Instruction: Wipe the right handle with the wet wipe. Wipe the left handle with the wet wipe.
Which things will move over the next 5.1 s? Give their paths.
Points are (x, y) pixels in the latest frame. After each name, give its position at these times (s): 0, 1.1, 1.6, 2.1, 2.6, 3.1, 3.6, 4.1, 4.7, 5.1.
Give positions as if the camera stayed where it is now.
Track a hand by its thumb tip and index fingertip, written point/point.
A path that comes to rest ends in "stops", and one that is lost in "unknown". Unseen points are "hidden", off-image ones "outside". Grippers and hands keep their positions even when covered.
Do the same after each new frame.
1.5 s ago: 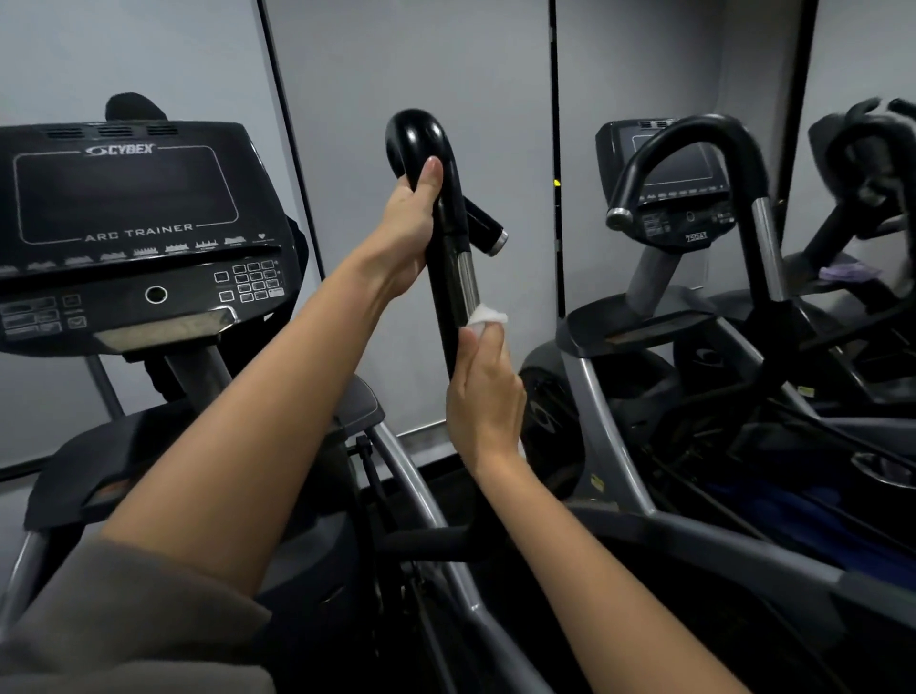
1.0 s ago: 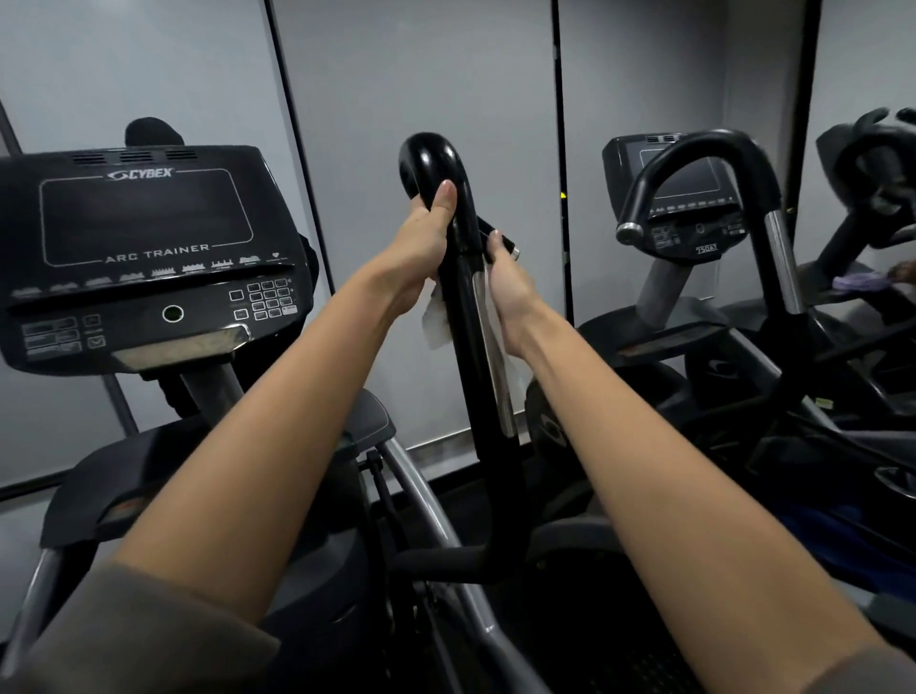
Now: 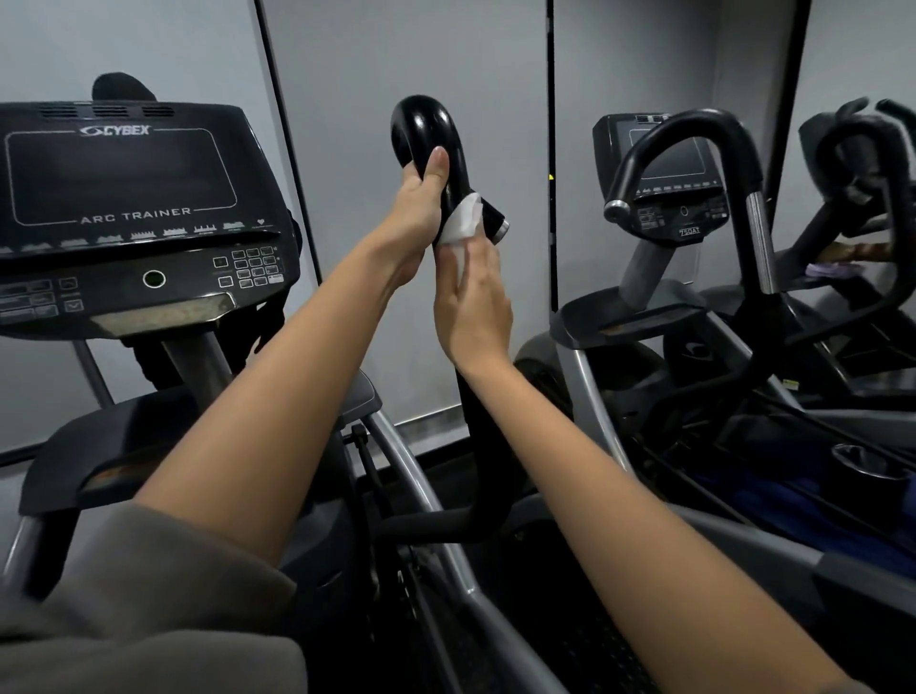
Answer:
white wet wipe: (462, 225) (475, 403) (488, 492) (544, 437) (444, 188) (468, 318) (476, 463) outside outside hidden
left hand: (440, 149)/(436, 161) (472, 252)/(459, 254) (468, 250)/(461, 255) (469, 254)/(470, 256) (410, 237)/(475, 242) (409, 302)/(462, 316) (433, 411)/(442, 420) (115, 610)/(151, 596) outside unknown
right hand: (444, 239)/(470, 205) (501, 313)/(469, 335) (521, 442)/(474, 460) (583, 399)/(547, 413) (425, 181)/(456, 198) (446, 320)/(471, 342) (442, 425)/(469, 432) (91, 627)/(116, 605) outside outside

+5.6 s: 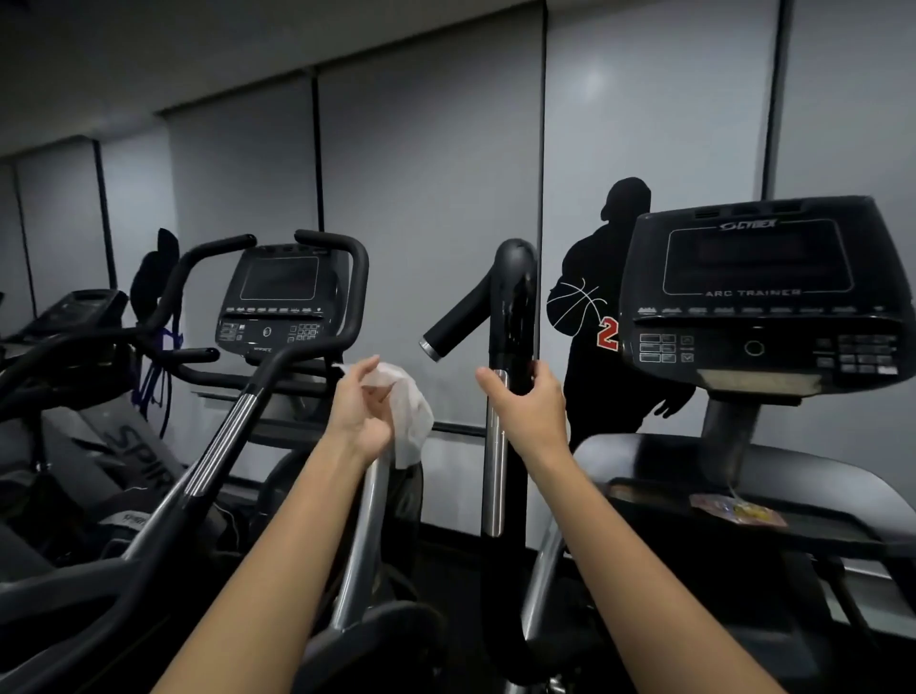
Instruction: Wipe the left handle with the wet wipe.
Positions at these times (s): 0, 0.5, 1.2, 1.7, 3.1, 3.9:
white wet wipe: (404, 409) (440, 326) (430, 349) (433, 374) (451, 306) (465, 284)
left hand: (382, 362)/(388, 375) (452, 315)/(451, 326) (437, 327)/(443, 339) (409, 352)/(428, 369) (468, 332)/(463, 306) (491, 297)/(502, 317)

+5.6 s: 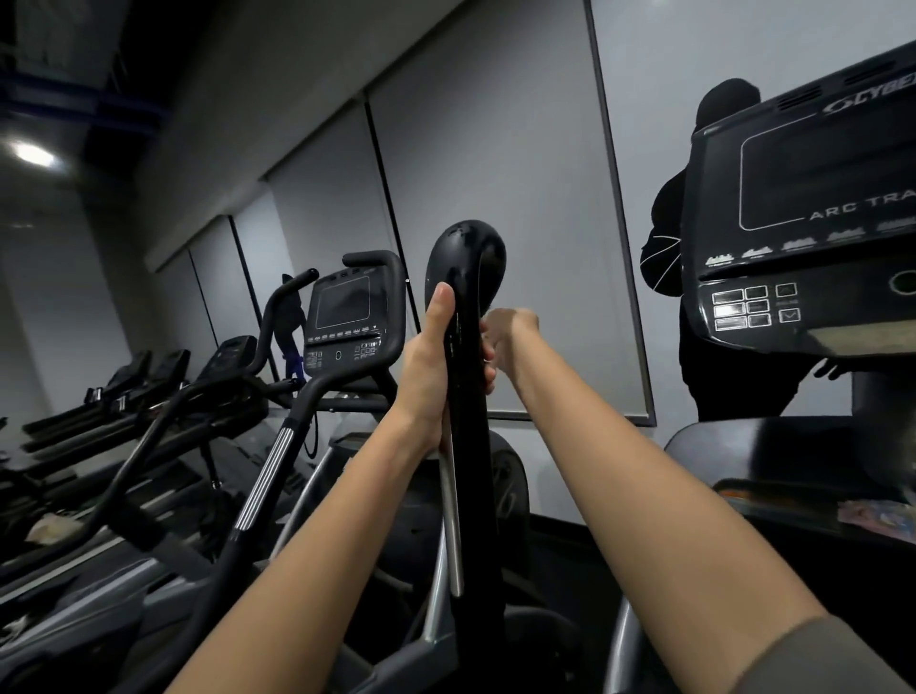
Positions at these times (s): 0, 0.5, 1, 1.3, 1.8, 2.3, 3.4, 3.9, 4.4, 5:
white wet wipe: hidden (528, 312) (508, 260) (518, 256) (473, 232) (446, 231) (420, 310) (421, 232) (387, 293) (472, 289)
left hand: (453, 282)/(495, 332) (449, 283)/(490, 329) (446, 282)/(489, 328) (444, 280)/(490, 331) (442, 283)/(489, 333) (410, 289)/(493, 334) (413, 284)/(416, 299) (436, 244)/(459, 234) (387, 294)/(400, 276) (445, 355)/(476, 302)

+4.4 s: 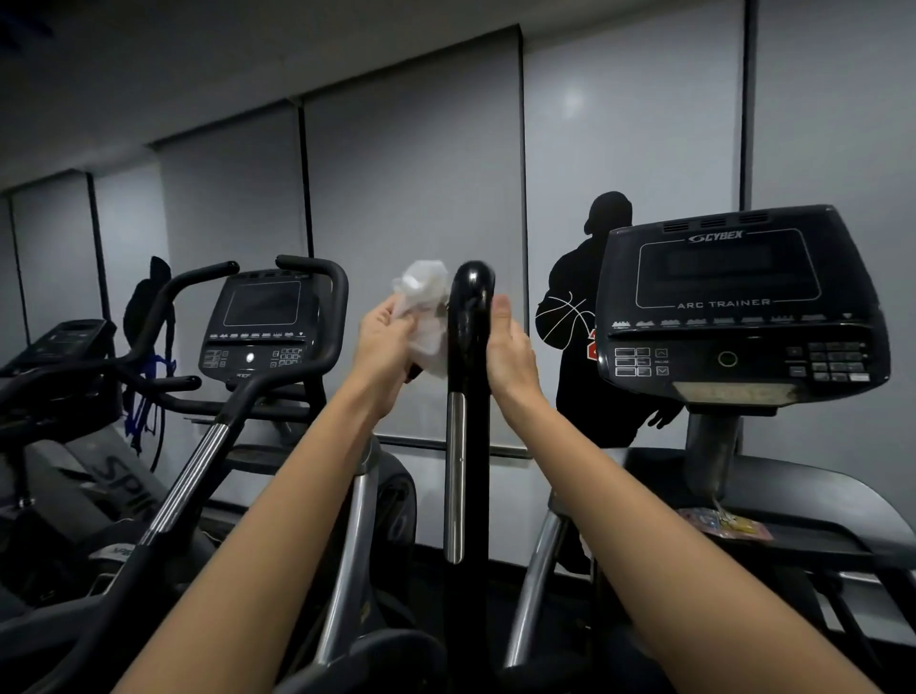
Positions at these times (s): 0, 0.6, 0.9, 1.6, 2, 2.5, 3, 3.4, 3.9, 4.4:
white wet wipe: (424, 306) (485, 315) (479, 368) (529, 433) (486, 341) (483, 343) (478, 320) (482, 331) (480, 372) (453, 283)
left hand: (420, 306)/(440, 295) (462, 363)/(491, 326) (452, 425)/(487, 382) (485, 383)/(437, 353) (522, 440)/(496, 425) (478, 429)/(486, 442) (511, 445)/(480, 436) (511, 442)/(468, 396) (505, 458)/(475, 410) (503, 450)/(490, 449)
right hand: (492, 281)/(469, 324) (538, 329)/(515, 342) (534, 329)/(535, 340) (519, 408)/(512, 404) (507, 274)/(482, 289) (467, 385)/(492, 340) (508, 271)/(444, 305) (471, 326)/(445, 341) (471, 369)/(436, 380) (447, 320)/(458, 270)

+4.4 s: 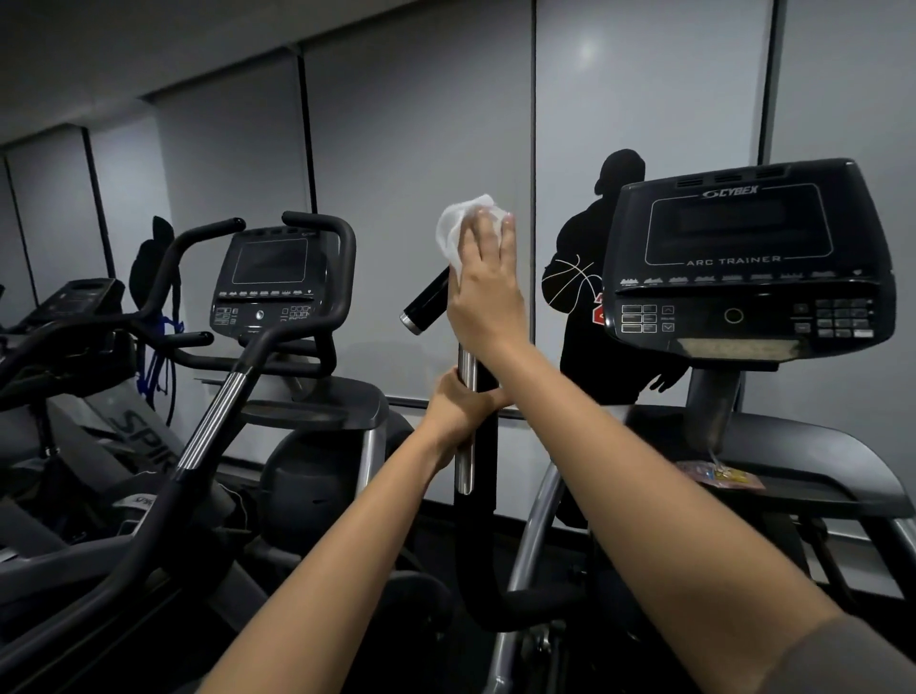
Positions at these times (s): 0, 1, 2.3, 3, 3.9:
white wet wipe: (467, 229) (483, 386) (461, 340) (468, 365) (480, 300)
left hand: (513, 392)/(501, 391) (479, 399)/(476, 356) (447, 334)/(465, 338) (474, 348)/(480, 389) (491, 302)/(497, 320)
right hand: (460, 267)/(471, 217) (470, 334)/(467, 368) (533, 419)/(513, 413) (478, 403)/(449, 434) (500, 441)/(475, 457)

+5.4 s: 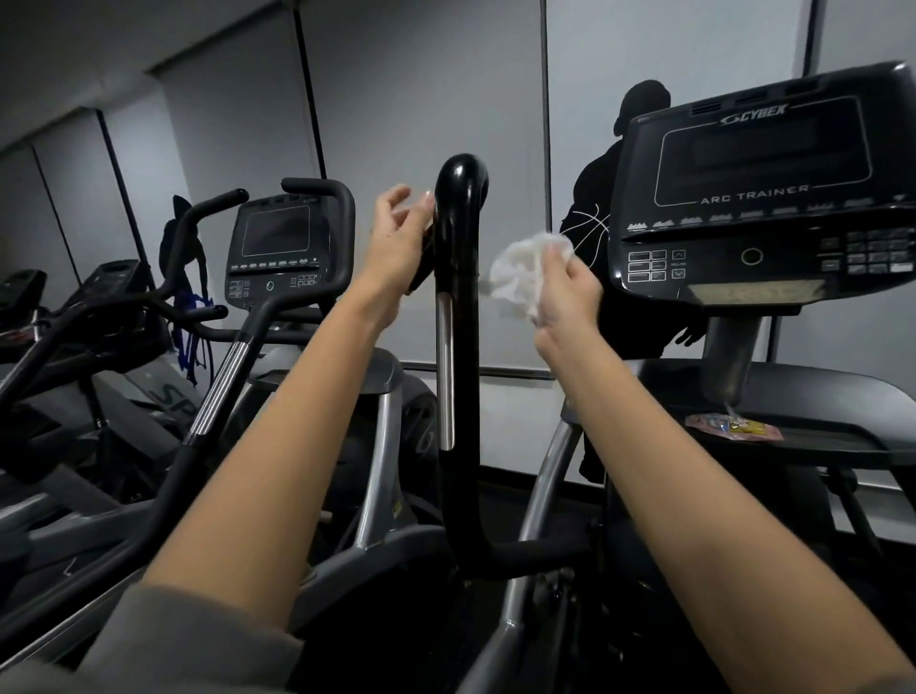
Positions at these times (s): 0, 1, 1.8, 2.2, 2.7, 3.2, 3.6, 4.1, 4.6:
white wet wipe: (524, 273) (516, 339) (476, 438) (470, 276) (465, 424) (477, 247) (538, 303) (479, 138) (450, 227)
left hand: (433, 196)/(422, 192) (455, 203)/(459, 211) (451, 203)/(472, 238) (450, 207)/(464, 237) (446, 206)/(476, 236) (438, 282)/(464, 296) (453, 299)/(478, 311) (461, 302)/(485, 321) (454, 298)/(488, 319)
right hand: (545, 249)/(526, 267) (524, 341)/(523, 314) (476, 401)/(431, 444) (451, 279)/(472, 266) (441, 434)/(467, 406) (465, 262)/(469, 236) (544, 303)/(523, 298) (475, 130)/(456, 142) (454, 257)/(442, 218)

